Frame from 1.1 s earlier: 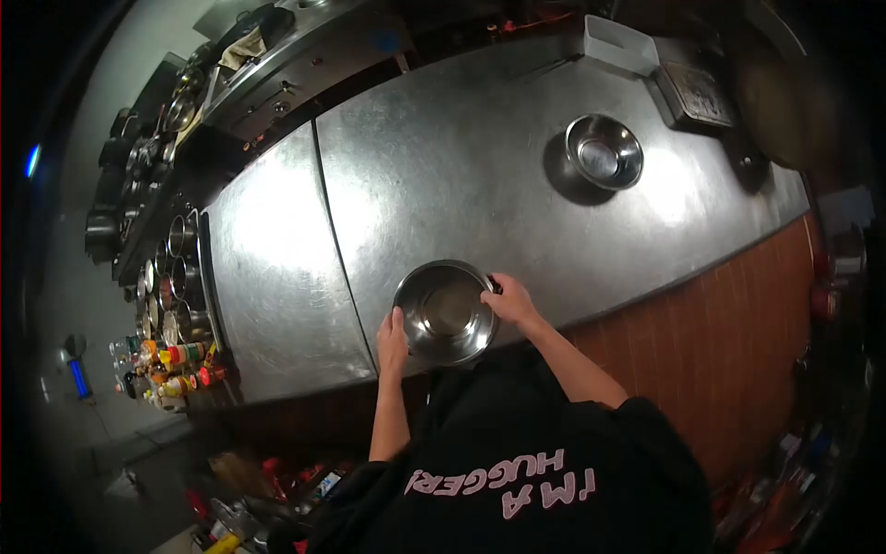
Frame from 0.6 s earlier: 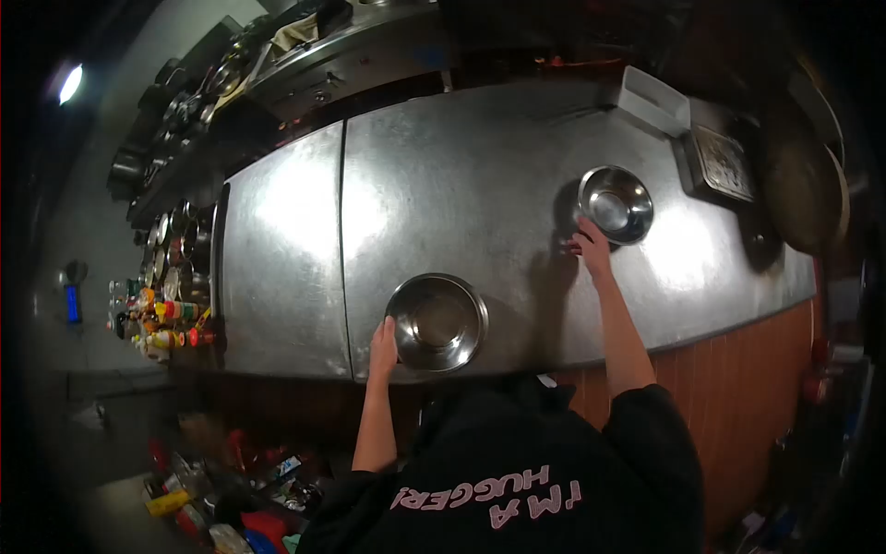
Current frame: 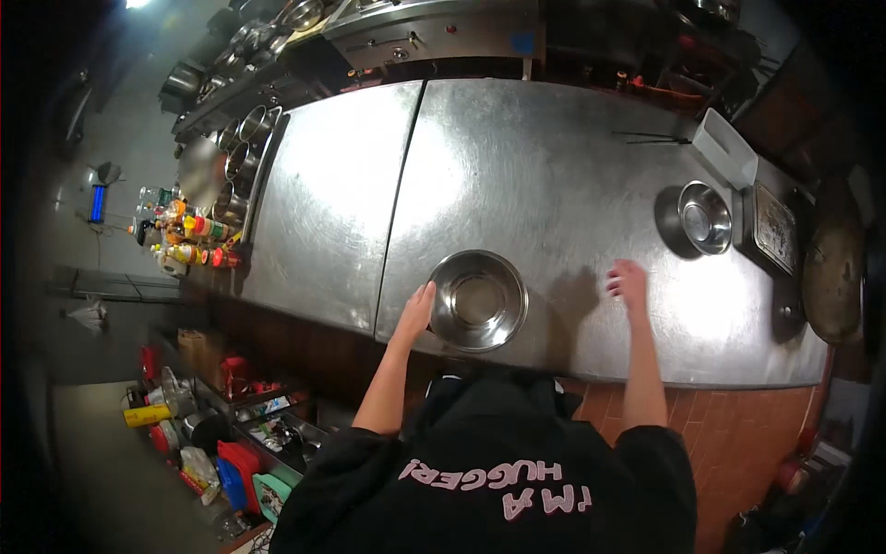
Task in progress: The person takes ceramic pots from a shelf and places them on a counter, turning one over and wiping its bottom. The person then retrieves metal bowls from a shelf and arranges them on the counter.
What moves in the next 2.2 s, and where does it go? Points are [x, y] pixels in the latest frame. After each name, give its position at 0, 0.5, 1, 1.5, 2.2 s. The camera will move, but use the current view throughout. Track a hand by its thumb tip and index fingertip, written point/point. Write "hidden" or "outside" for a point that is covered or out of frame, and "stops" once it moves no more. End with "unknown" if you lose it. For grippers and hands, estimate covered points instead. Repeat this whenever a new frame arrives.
steel mixing bowl: [476, 299] [480, 301] [484, 303] [594, 261] [643, 198]
left hand: [430, 284]/[427, 285] [443, 279]/[444, 283] [437, 274]/[445, 276] [438, 278]/[446, 277] [440, 289]/[453, 289]
right hand: [618, 264]/[614, 265] [520, 324]/[536, 325] [525, 332]/[529, 345] [606, 307]/[600, 317] [580, 269]/[583, 293]

